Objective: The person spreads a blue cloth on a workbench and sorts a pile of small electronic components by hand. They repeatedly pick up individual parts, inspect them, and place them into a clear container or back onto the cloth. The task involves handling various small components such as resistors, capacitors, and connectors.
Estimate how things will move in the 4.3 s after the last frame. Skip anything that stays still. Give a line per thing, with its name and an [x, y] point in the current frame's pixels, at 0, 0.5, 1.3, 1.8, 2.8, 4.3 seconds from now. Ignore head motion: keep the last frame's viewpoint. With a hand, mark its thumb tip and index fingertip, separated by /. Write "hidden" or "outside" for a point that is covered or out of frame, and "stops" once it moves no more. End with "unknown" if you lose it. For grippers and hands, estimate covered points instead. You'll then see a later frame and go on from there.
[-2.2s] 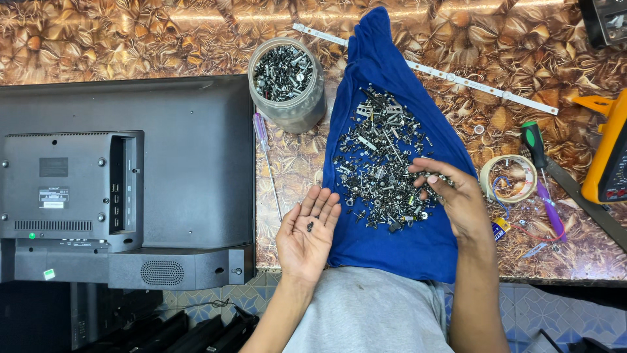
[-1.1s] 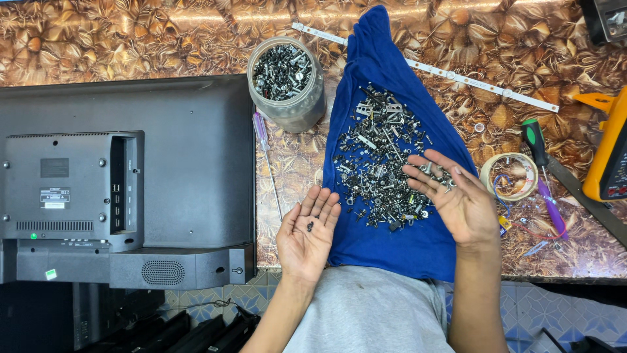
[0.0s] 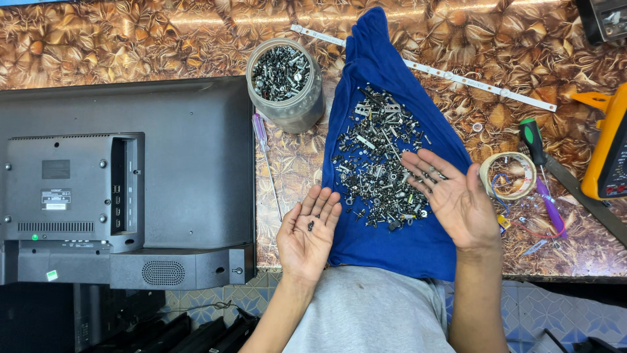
right hand: [479, 162]/[421, 150] [467, 173]/[427, 149] [440, 183]/[432, 158] [448, 181]/[438, 162] [430, 187]/[415, 177] [437, 192]/[439, 170]

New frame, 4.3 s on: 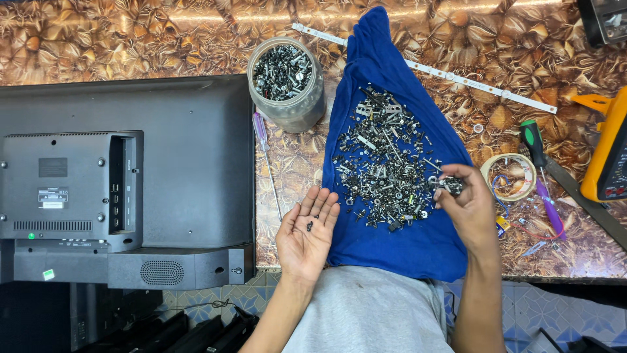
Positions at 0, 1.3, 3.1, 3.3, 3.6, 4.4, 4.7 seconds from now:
right hand: [438, 192]/[440, 170] [447, 170]/[432, 171] [463, 171]/[437, 151] [454, 178]/[439, 152] [447, 190]/[441, 153] [444, 188]/[437, 162] [422, 203]/[415, 178]

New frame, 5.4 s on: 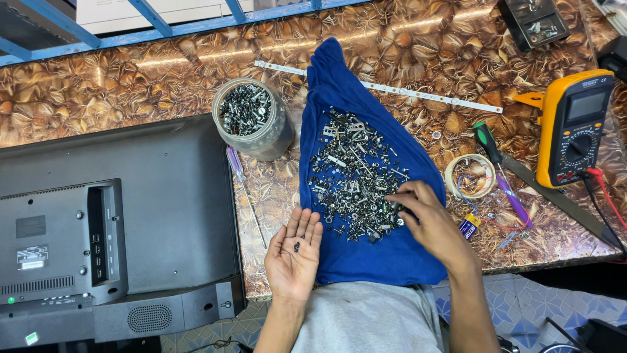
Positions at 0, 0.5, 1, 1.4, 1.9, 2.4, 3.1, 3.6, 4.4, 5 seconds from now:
right hand: [402, 213]/[388, 199] [399, 211]/[403, 199] [406, 195]/[400, 192] [412, 186]/[405, 210] [424, 185]/[397, 187] [429, 184]/[392, 184] [424, 190]/[392, 182] [429, 191]/[397, 184] [412, 213]/[390, 192] [395, 198]/[395, 196]

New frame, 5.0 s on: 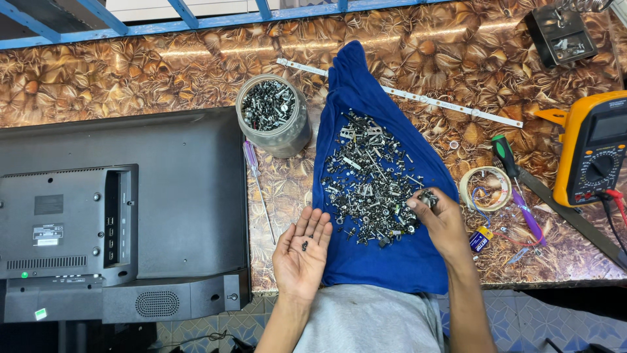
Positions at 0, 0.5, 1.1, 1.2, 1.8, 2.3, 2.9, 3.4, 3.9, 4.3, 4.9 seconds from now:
right hand: [408, 203]/[408, 202] [421, 193]/[411, 197] [440, 195]/[417, 205] [436, 196]/[415, 201] [424, 194]/[408, 193] [421, 195]/[409, 196] [441, 190]/[428, 195] [455, 195]/[421, 171] [455, 194]/[421, 171] [424, 192]/[402, 176] [351, 193]/[361, 159]

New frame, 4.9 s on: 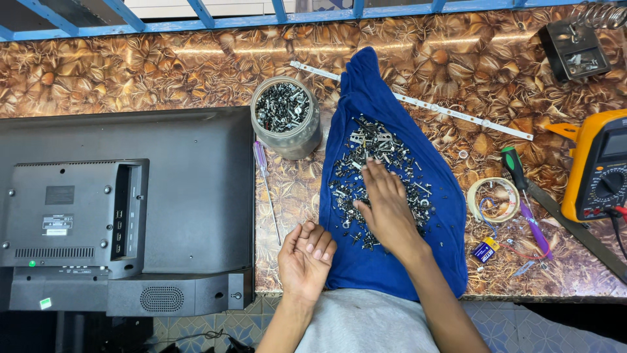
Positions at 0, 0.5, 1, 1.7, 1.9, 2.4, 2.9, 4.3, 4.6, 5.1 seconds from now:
left hand: [301, 226]/[310, 226] [300, 227]/[310, 228] [298, 228]/[308, 228] [300, 235]/[306, 263] [310, 251]/[319, 282] [300, 277]/[308, 295] [306, 272]/[312, 288] stops
right hand: [358, 198]/[370, 165] [368, 231]/[358, 203] [394, 207]/[383, 171] [366, 233]/[357, 212] [364, 235]/[358, 211] [363, 227]/[356, 205] [353, 227]/[360, 198] [379, 182]/[362, 159] [384, 193]/[367, 160] [380, 184]/[366, 161]

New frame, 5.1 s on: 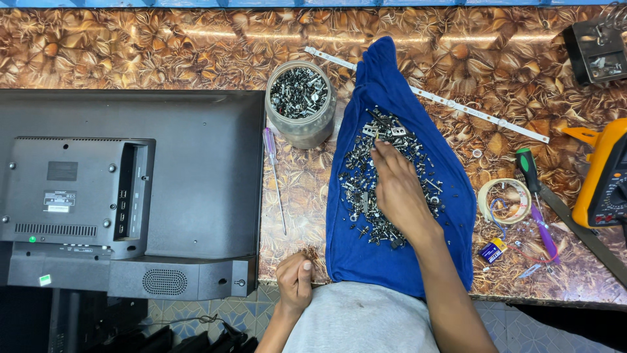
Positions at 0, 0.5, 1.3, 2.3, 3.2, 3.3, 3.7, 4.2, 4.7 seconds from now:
right hand: [384, 180]/[371, 156] [378, 195]/[363, 185] [398, 181]/[383, 137] [355, 216]/[362, 177] [360, 216]/[363, 193] [360, 213]/[363, 195] [383, 170]/[390, 140] [399, 149]/[381, 135] [379, 147]/[376, 141]

